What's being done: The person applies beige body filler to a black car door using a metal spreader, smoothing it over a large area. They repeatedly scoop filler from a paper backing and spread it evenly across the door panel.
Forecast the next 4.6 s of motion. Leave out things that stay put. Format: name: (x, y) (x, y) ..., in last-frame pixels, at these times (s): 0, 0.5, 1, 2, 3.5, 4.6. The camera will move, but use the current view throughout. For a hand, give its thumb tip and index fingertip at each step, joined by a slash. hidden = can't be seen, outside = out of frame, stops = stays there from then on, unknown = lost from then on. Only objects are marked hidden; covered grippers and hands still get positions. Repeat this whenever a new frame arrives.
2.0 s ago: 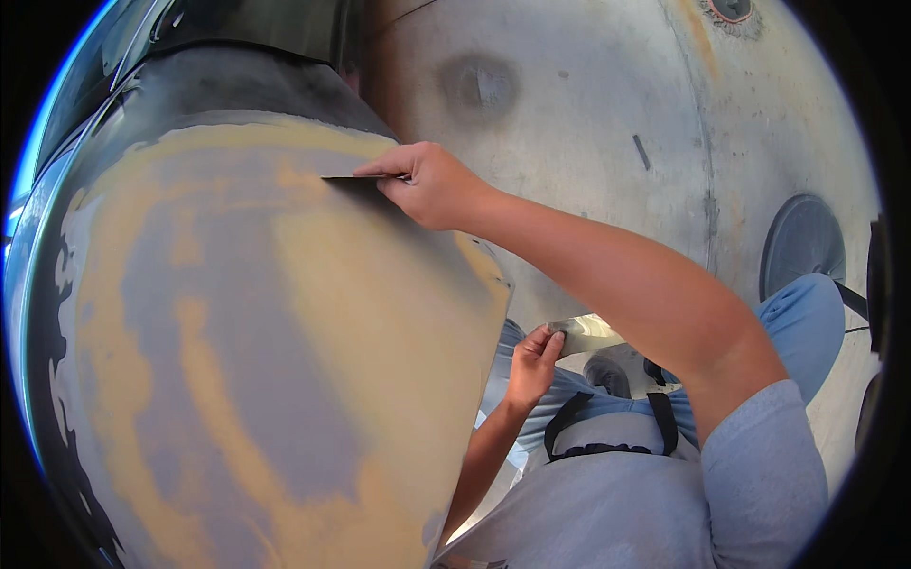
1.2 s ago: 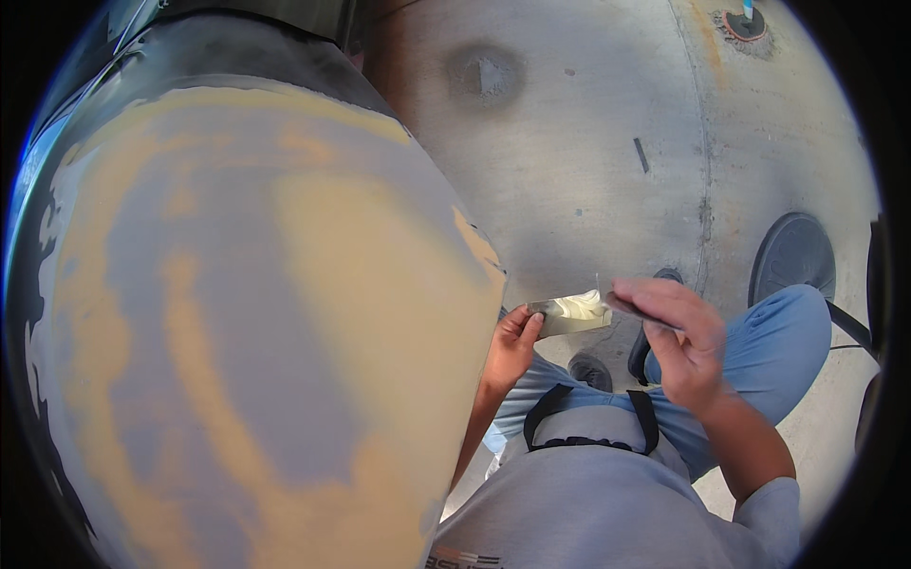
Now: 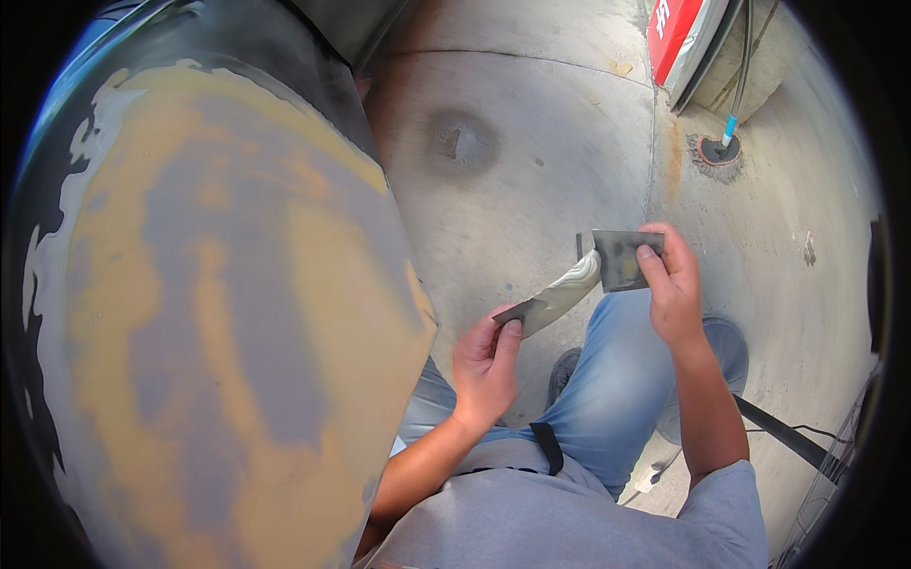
dark metal spreader: (626, 259) (579, 275) (576, 214) (565, 270) (552, 228) (318, 235)
rectangular plate with beige filler: (549, 299) (555, 271) (567, 331) (610, 324) (483, 348) (307, 302)
left hand: (513, 322)/(517, 303) (536, 309)/(538, 281) (525, 339)/(531, 329) (577, 302)/(586, 288) (441, 359)/(446, 348) (305, 332)/(305, 319)
right hand: (643, 249)/(635, 239) (595, 254)/(580, 243) (601, 194)/(577, 179) (560, 249)/(545, 256) (559, 185)/(534, 190) (338, 238)/(311, 245)

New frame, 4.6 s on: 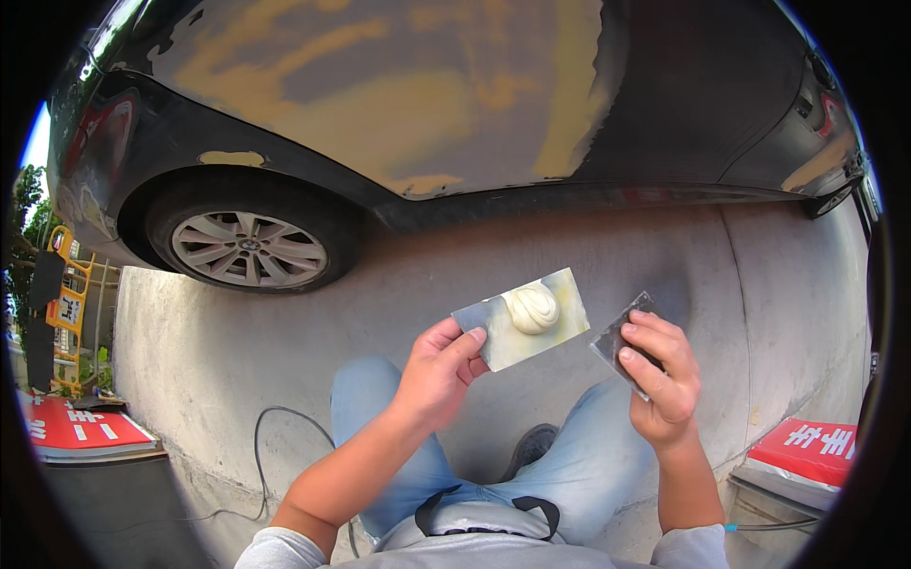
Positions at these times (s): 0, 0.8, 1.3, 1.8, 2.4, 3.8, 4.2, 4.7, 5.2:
dark metal spreader: (632, 344) (592, 261) (580, 213) outside outside (594, 76) (587, 126) (573, 171) (567, 194)
rectangular plate with beige filler: (521, 319) (525, 230) (496, 198) (502, 237) (478, 232) (372, 242) (365, 248) (366, 266) (362, 275)
left hand: (481, 332)/(494, 320) (496, 243)/(509, 229) (464, 215)/(479, 201) (456, 245)/(477, 237) (429, 248)/(451, 234) (312, 258)/(327, 241) (310, 259)/(321, 248) (310, 273)/(318, 263) (308, 278)/(317, 268)
right hand: (630, 365)/(625, 349) (585, 289)/(568, 273) (597, 220)/(579, 196) outside outside (595, 97)/(569, 75) (577, 138)/(561, 126) (562, 179)/(551, 172) (551, 203)/(543, 197)

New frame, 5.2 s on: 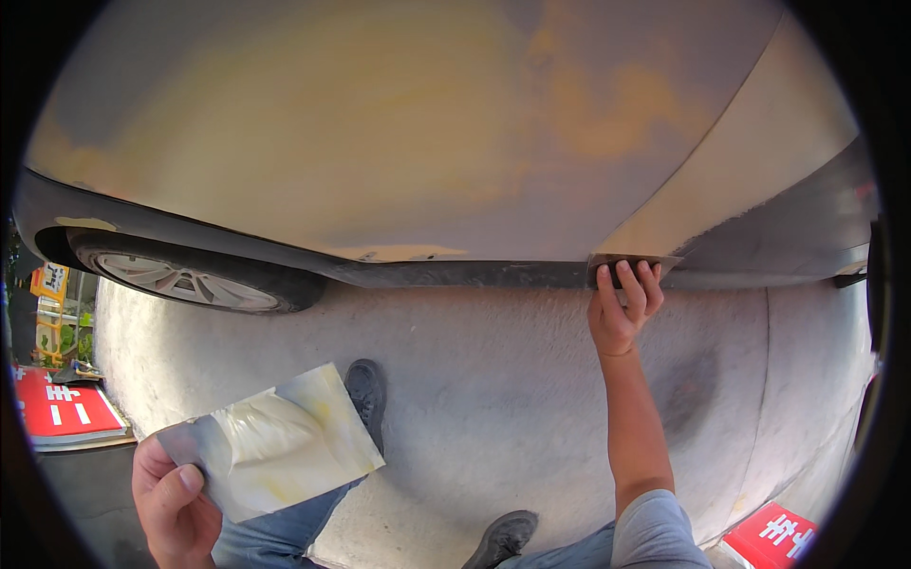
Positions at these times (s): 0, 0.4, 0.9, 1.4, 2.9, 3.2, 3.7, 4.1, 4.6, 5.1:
dark metal spreader: (629, 270) (614, 294) (682, 485) hidden (675, 252) (640, 270) (626, 324) (741, 477) hidden (689, 225)
rectangular plate with beige filler: (273, 444) (319, 450) (556, 477) (502, 512) (348, 472) (340, 479) (432, 499) (560, 496) (452, 510) (385, 509)
left hand: (184, 470)/(203, 430) (215, 483)/(233, 435) (490, 464)/(511, 441) (383, 499)/(415, 461) (238, 480)/(244, 439) (238, 492)/(242, 453) (321, 496)/(343, 461) (469, 478)/(497, 456) (321, 483)/(359, 451) (269, 479)/(295, 448)
right hand: (602, 277)/(594, 269) (606, 317)/(593, 302) (698, 502)/(695, 479) unknown

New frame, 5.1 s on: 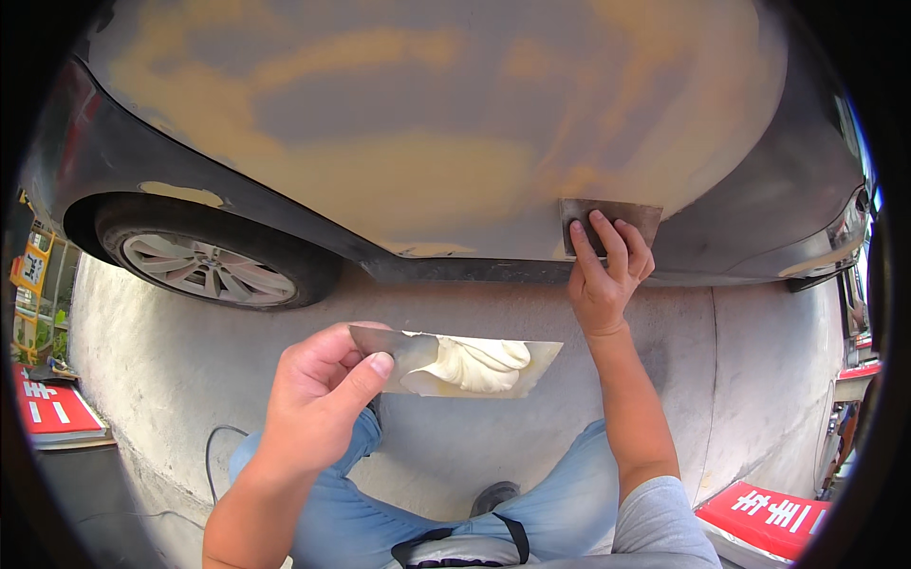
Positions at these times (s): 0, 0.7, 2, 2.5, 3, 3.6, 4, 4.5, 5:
dark metal spreader: (608, 229) (573, 304) (641, 311) (613, 339) (562, 347) (597, 313) (558, 340) (615, 318) (592, 365)
rectangular plate with beige filler: (455, 363) (479, 355) (515, 350) (527, 402) (526, 399) (502, 310) (536, 330) (523, 389) (519, 368)
left hand: (385, 355)/(398, 338) (418, 345)/(436, 328) (454, 323)/(474, 320) (497, 371)/(510, 361) (499, 362)/(510, 356) (460, 322)/(471, 304) (500, 361)/(515, 327) (496, 382)/(493, 376) (469, 354)/(467, 359)
right hand: (589, 247)/(574, 224) (575, 322)/(575, 300) (678, 334)/(675, 300) (626, 318)/(605, 305) (568, 340)/(546, 332) (619, 298)/(611, 285) (578, 330)/(573, 318) (640, 315)/(634, 295) (604, 369)/(591, 354)

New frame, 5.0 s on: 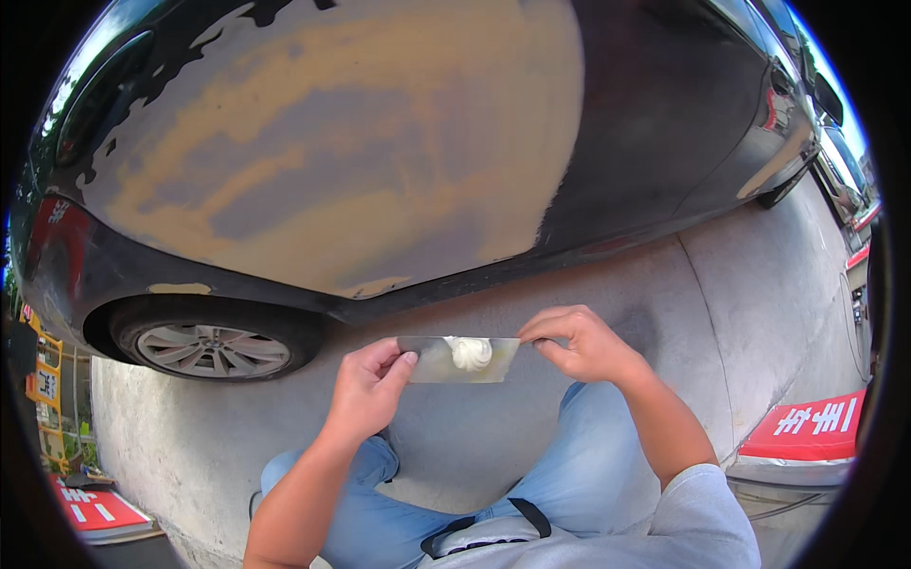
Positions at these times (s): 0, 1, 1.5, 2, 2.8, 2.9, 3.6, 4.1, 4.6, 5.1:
dark metal spreader: (524, 340) (462, 326) (524, 333) (527, 322) (706, 390) (718, 413) (843, 432) (819, 361) (802, 246) (792, 219)
rectangular plate with beige filler: (457, 358) (440, 358) (508, 420) (492, 387) (660, 298) (684, 294) (754, 259) (764, 209) (776, 165) (770, 160)
left hand: (411, 357)/(413, 361) (401, 346)/(413, 342) (489, 387)/(492, 392) (459, 360)/(472, 364) (637, 292)/(642, 289) (665, 284)/(670, 282) (743, 247)/(746, 248) (756, 197)/(758, 199) (772, 154)/(772, 154) (767, 148)/(767, 149)
right hand: (536, 340)/(519, 331) (492, 340)/(467, 321) (523, 294)/(517, 305) (536, 319)/(524, 320) (723, 389)/(718, 374) (732, 414)/(728, 400) unknown

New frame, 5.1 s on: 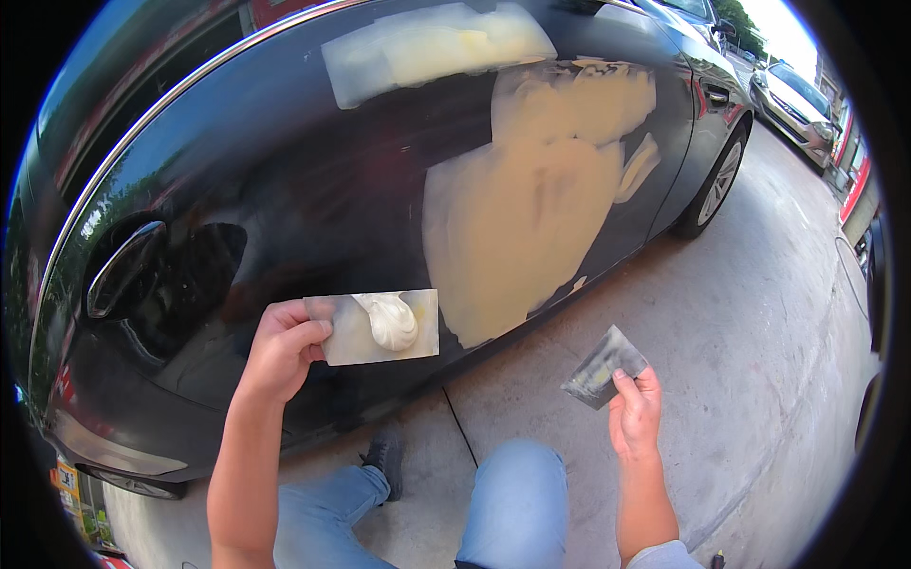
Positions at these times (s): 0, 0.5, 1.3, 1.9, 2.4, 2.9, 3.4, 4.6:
dark metal spreader: (605, 367) (522, 372) (465, 400) (380, 16) (388, 45) (432, 84) (457, 38) (534, 190)
rectangular plate with beige filler: (374, 326) (439, 350) (423, 346) (473, 382) (462, 383) (463, 382) (457, 381) (432, 349)
left hand: (324, 322)/(342, 314) (405, 360)/(419, 354) (395, 365)/(408, 362) (447, 389)/(457, 388) (440, 386)/(448, 390) (440, 383)/(444, 394) (432, 386)/(439, 389) (394, 353)/(406, 345)
right hand: (619, 373)/(618, 350) (516, 397)/(496, 387) (494, 404)/(475, 382) outside/(390, 0) (444, 44)/(394, 39) (488, 78)/(432, 64) (501, 45)/(460, 33) (578, 195)/(546, 182)

